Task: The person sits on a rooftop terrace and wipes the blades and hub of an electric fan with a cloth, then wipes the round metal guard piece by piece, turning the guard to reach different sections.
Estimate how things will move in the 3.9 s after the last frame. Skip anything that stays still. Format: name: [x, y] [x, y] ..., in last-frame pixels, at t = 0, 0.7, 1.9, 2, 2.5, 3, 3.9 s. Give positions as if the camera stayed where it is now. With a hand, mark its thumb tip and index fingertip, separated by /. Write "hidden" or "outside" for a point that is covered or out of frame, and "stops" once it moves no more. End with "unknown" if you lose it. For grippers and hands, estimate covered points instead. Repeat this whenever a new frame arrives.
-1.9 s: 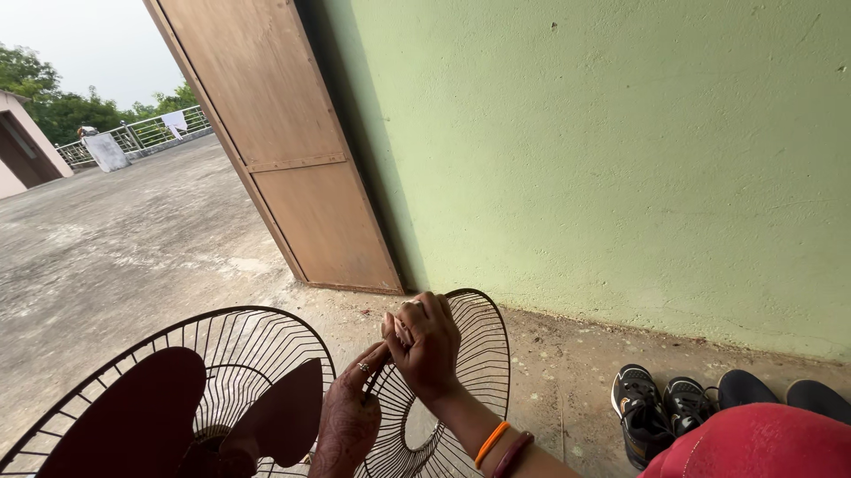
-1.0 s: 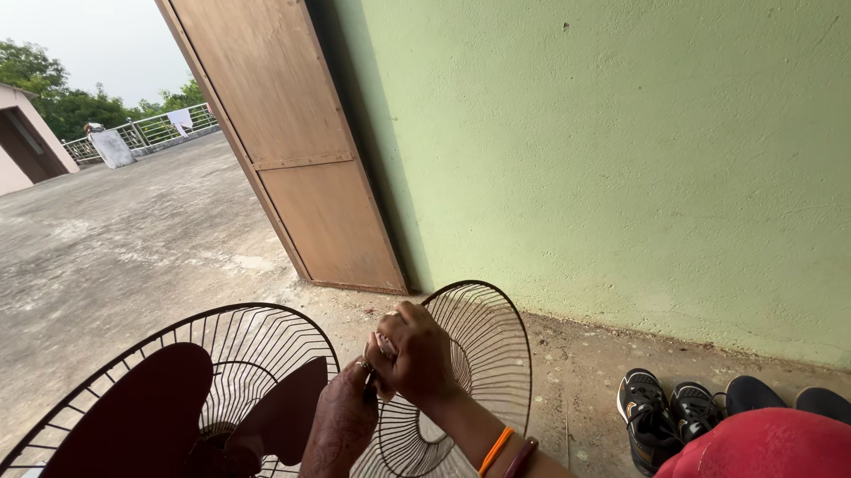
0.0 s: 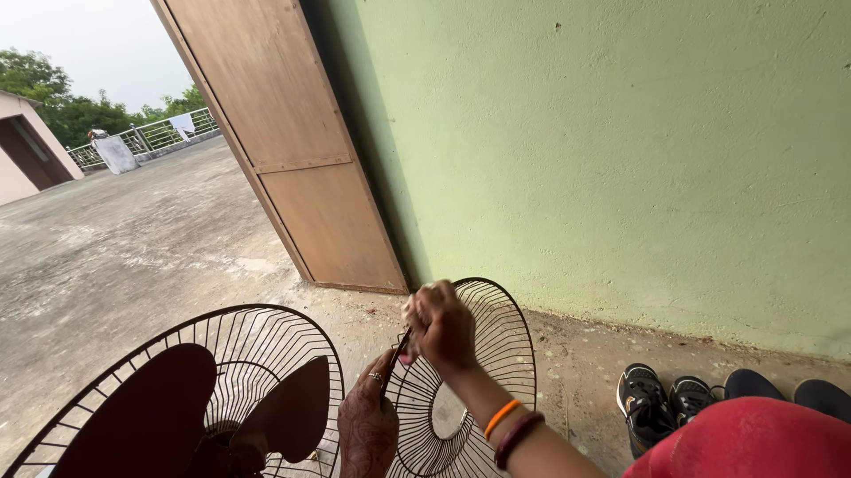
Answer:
round wire fan guard with central disc: [455, 398] [439, 413] [424, 403] [420, 408] [417, 407] [424, 408] [408, 410]
beige cleaning cloth: [412, 329] [403, 344] [354, 371] [355, 356] [418, 325] [383, 331] [452, 296]
left hand: [373, 400]/[390, 352] [345, 385]/[363, 357] [355, 378]/[360, 381] [349, 377]/[361, 373] [351, 389]/[364, 353] [353, 382]/[365, 351] [343, 371]/[342, 354]
right hand: [409, 310]/[418, 302] [397, 321]/[408, 316] [337, 366]/[354, 358] [346, 351]/[365, 347] [422, 285]/[429, 289] [369, 339]/[383, 336] [501, 248]/[486, 257]

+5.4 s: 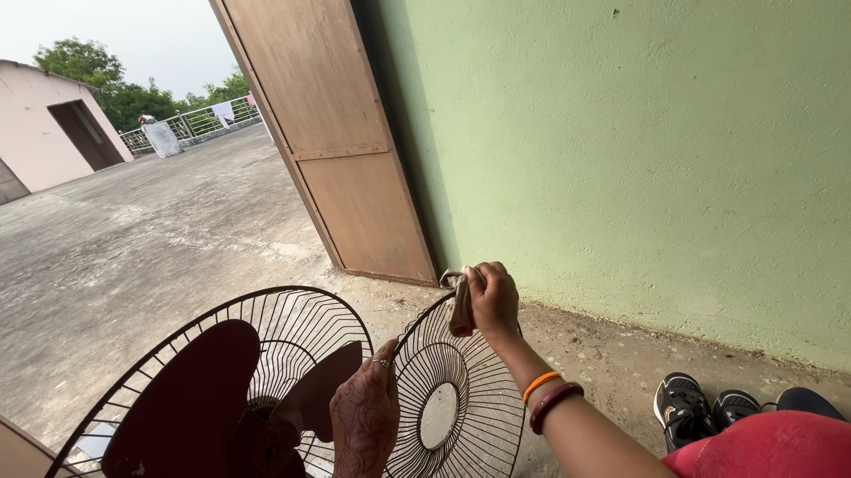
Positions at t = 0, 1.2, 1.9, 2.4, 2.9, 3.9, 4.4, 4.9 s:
round wire fan guard with central disc: [443, 408] [435, 415] [448, 410] [440, 418] [433, 427] [450, 403] stops
beige cleaning cloth: [461, 303] [445, 311] [485, 307] [414, 329] [451, 322] [424, 329] [502, 328] [417, 365]
left hand: [391, 361]/[393, 341] [398, 365]/[378, 319] [404, 344]/[418, 340] [394, 355]/[407, 355] [388, 362]/[406, 331] [388, 373]/[402, 327] [395, 364]/[407, 329] [386, 367]/[399, 334]
right hand: [467, 266]/[472, 273] [436, 319]/[434, 298] [482, 302]/[480, 293] [400, 358]/[401, 322] [466, 317]/[455, 296] [446, 321]/[430, 305] [515, 330]/[530, 317] [411, 374]/[408, 366]

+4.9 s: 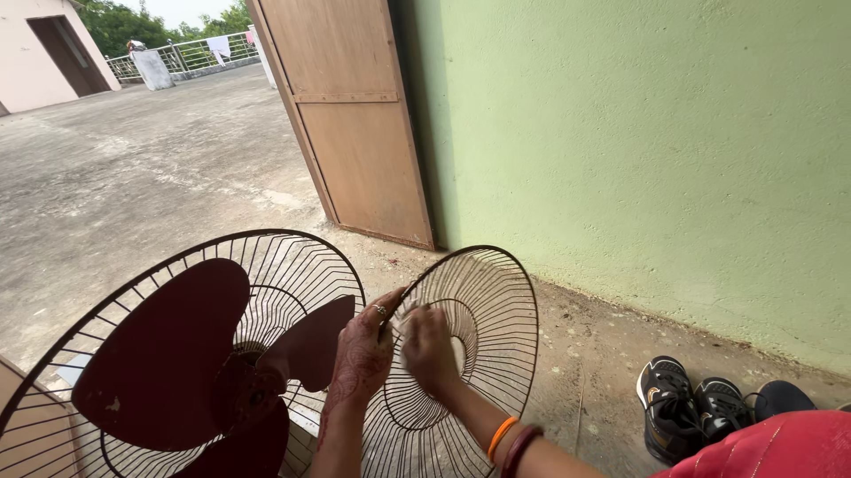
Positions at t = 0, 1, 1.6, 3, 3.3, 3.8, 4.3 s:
beige cleaning cloth: [418, 321] [421, 330] [433, 322] [462, 285] [474, 280] [493, 271] [406, 349]
left hand: [388, 318]/[405, 286] [377, 326]/[393, 287] [390, 318]/[406, 282] [417, 307]/[433, 282] [398, 310]/[407, 286] [402, 319]/[413, 288] [397, 318]/[401, 293]
right hand: [411, 329]/[409, 321] [436, 323]/[442, 309] [420, 331]/[424, 329] [462, 290]/[479, 277] [375, 413]/[377, 378] [493, 270]/[501, 259] [414, 378]/[413, 353]

